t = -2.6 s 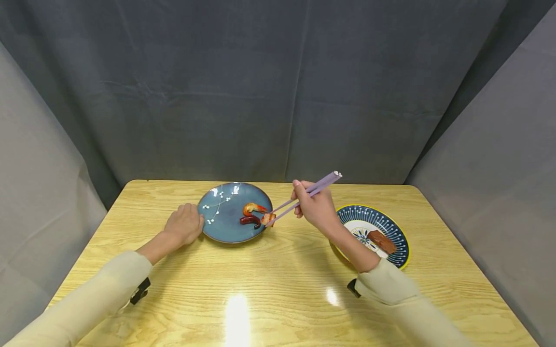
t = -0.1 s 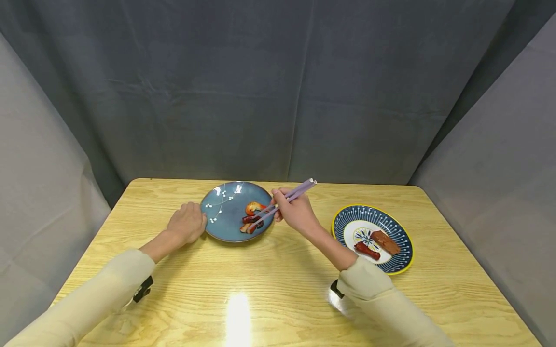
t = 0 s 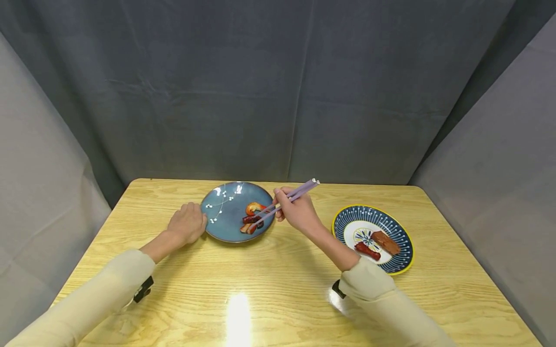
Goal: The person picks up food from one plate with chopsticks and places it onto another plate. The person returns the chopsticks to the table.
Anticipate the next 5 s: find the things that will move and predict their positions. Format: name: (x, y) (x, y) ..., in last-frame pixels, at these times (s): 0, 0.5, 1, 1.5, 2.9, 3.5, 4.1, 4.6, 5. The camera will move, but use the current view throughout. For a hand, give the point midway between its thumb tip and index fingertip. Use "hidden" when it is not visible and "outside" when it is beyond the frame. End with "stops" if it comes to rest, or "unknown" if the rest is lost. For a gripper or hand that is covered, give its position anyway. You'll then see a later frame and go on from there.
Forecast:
pair of purple chopsticks: (284, 202) (307, 200) (338, 203) (364, 208) (401, 228) (404, 231) (407, 231) (411, 227) (408, 222)
dark red chicken drumstick: (367, 251) (367, 251) (367, 251) (367, 251) (367, 251) (367, 251) (363, 249) (361, 242) (356, 235)
right hand: (283, 197) (305, 193) (331, 196) (355, 201) (390, 221) (393, 227) (400, 225) (402, 220) (399, 214)

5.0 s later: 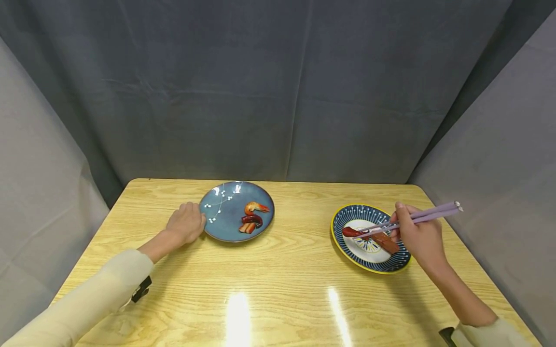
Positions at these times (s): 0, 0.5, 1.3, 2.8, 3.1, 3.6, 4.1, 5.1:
pair of purple chopsticks: (407, 221) (395, 214) (373, 204) (322, 196) (311, 198) (296, 201) (280, 205) (267, 211)
dark red chicken drumstick: (355, 234) (340, 227) (321, 218) (276, 211) (268, 214) (255, 218) (242, 222) (234, 229)
right hand: (398, 212) (384, 205) (366, 195) (320, 188) (311, 189) (297, 192) (281, 196) (268, 204)

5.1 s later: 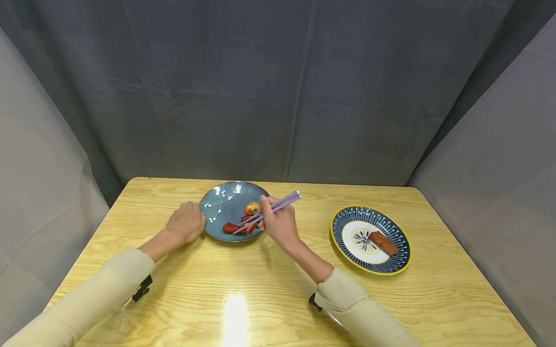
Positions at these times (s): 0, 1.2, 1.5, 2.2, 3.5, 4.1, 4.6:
pair of purple chopsticks: (268, 211) (284, 206) (301, 203) (347, 203) (406, 222) (418, 228) (425, 230)
right hand: (268, 204) (286, 199) (301, 196) (340, 195) (396, 212) (408, 218) (416, 221)

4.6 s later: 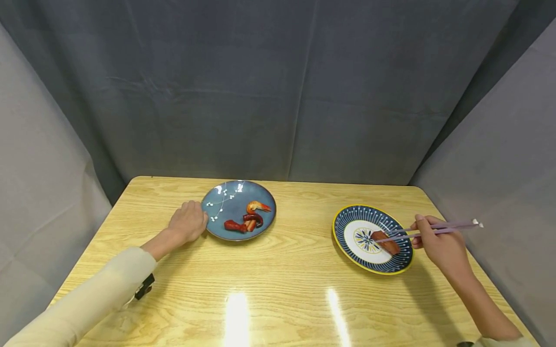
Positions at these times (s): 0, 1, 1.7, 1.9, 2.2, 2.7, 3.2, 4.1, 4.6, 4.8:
pair of purple chopsticks: (428, 230) (427, 230) (419, 223) (410, 218) (397, 212) (378, 205) (360, 198) (322, 188) (299, 186) (291, 185)
brown rectangular meat piece: (386, 243) (385, 243) (372, 235) (364, 230) (351, 225) (332, 218) (316, 213) (287, 205) (267, 202) (259, 202)
right hand: (419, 221) (423, 220) (412, 212) (404, 208) (391, 202) (371, 195) (354, 189) (320, 180) (299, 177) (291, 177)

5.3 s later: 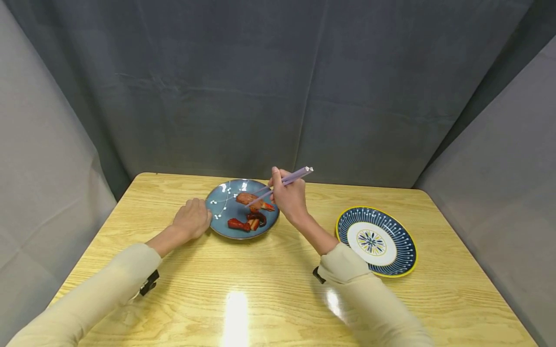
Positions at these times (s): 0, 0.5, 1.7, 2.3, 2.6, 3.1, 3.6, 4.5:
pair of purple chopsticks: (281, 185) (270, 189) (265, 188) (288, 189) (306, 192) (320, 203) (313, 241) hidden
brown rectangular meat piece: (249, 200) (243, 204) (238, 203) stops
right hand: (280, 177) (272, 181) (266, 184) (285, 183) (304, 186) (317, 200) (311, 236) unknown

